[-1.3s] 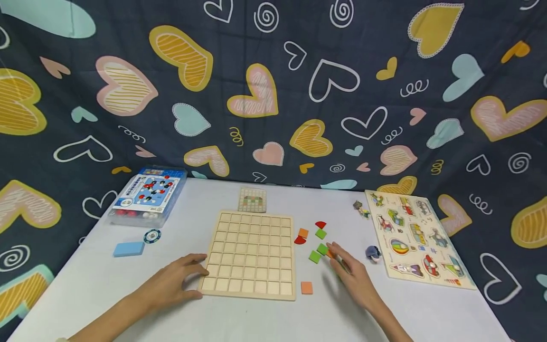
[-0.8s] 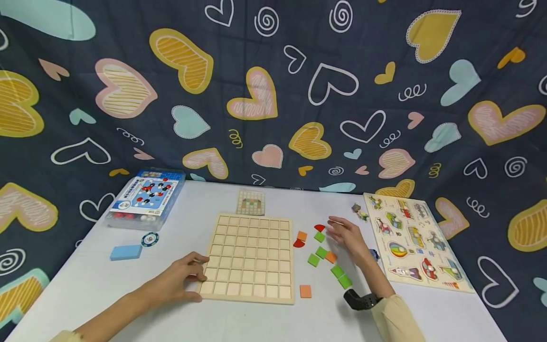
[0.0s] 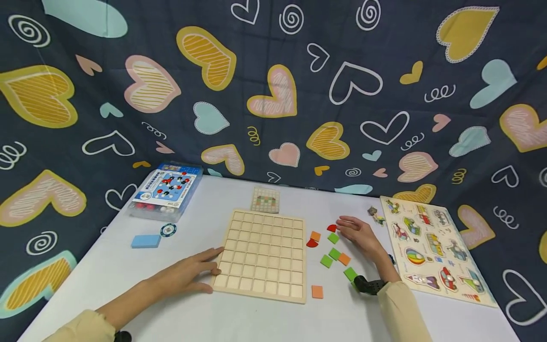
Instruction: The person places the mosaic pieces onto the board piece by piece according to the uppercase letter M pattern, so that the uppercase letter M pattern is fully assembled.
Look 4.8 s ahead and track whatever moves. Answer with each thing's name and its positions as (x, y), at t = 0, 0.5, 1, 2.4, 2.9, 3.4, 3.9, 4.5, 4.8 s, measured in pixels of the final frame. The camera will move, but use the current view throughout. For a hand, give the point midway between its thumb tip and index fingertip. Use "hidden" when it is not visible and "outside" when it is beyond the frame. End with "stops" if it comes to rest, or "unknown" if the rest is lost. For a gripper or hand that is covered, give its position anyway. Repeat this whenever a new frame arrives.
red quarter-circle tile: (332, 228) (329, 227) (326, 228) (315, 223) (291, 226) (263, 232) (248, 235) stops
right hand: (338, 223) (333, 222) (327, 223) (316, 221) (292, 224) (264, 230) (246, 233) (242, 231) (242, 232)

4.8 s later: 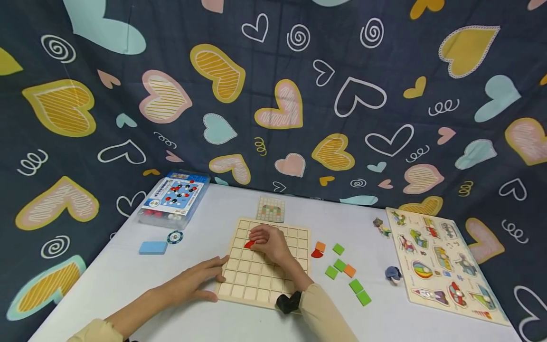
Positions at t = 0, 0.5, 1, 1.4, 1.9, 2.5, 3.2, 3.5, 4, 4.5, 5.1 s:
green square tile: (364, 297) (364, 297) (364, 297) (364, 297) (362, 294) (323, 267) (271, 246) (264, 246) stops
right hand: (247, 240) (291, 239) (355, 280) (364, 297) (363, 293) (324, 266) (271, 245) (263, 245) (261, 243) (299, 240) (343, 263)

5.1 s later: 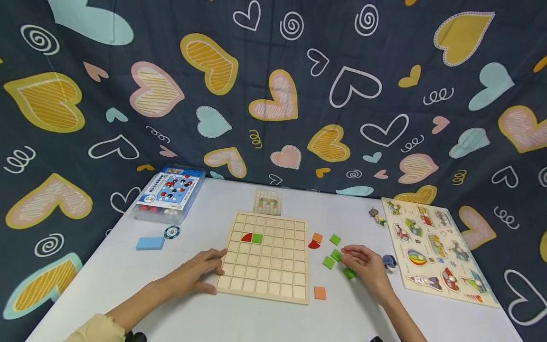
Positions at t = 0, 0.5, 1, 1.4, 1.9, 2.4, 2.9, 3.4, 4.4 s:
orange square tile: (320, 293) (320, 293) (320, 289) (316, 274) (294, 252) (275, 239) (270, 239) stops
right hand: (339, 254) (321, 294) (321, 291) (318, 276) (294, 253) (275, 239) (270, 239) (270, 237) (348, 274)

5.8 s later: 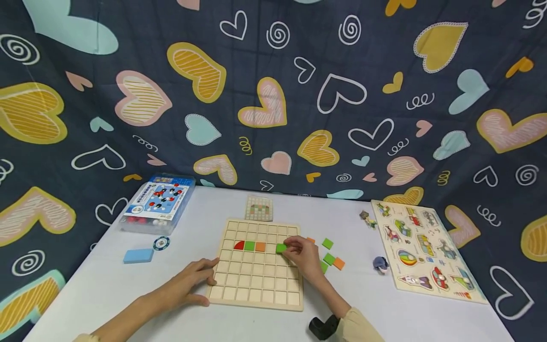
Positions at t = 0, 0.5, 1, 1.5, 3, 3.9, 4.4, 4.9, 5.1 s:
green square tile: (281, 248) (270, 247) stops
red quarter-circle tile: (308, 250) (308, 250) (308, 250) (308, 250) (308, 250) (308, 236) (307, 237) (300, 241) (293, 246)
right hand: (280, 249) (271, 246) (267, 243) (268, 245) (312, 235) (305, 235) (305, 237) (298, 241) (291, 246)

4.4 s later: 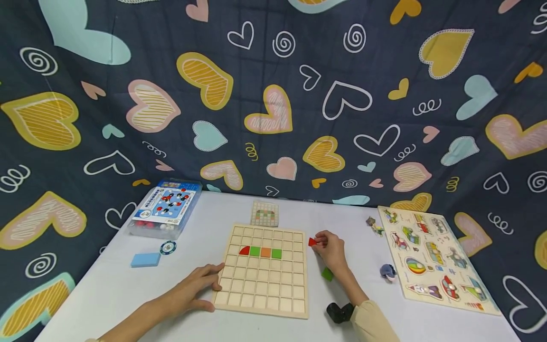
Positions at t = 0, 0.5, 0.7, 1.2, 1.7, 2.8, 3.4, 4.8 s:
red quarter-circle tile: (313, 242) (305, 246) (298, 251) (289, 255) stops
right hand: (311, 243) (303, 247) (297, 251) (288, 255) (288, 255) (318, 252) (350, 272) (317, 276)

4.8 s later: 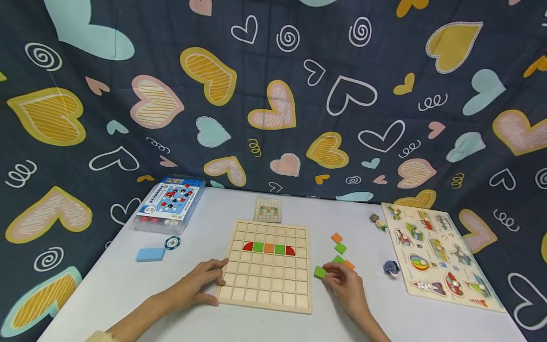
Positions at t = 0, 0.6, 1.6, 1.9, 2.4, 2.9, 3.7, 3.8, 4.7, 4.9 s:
green square tile: (320, 273) (278, 262) (248, 256) stops
orange square tile: (350, 265) (350, 265) (350, 265) (350, 265) (350, 265) (350, 265) (347, 267) (349, 267) (304, 266) (289, 266)
right hand: (320, 272) (278, 264) (247, 255) (249, 254) (316, 258) (352, 269) (348, 268) (349, 268) (306, 267) (289, 267)

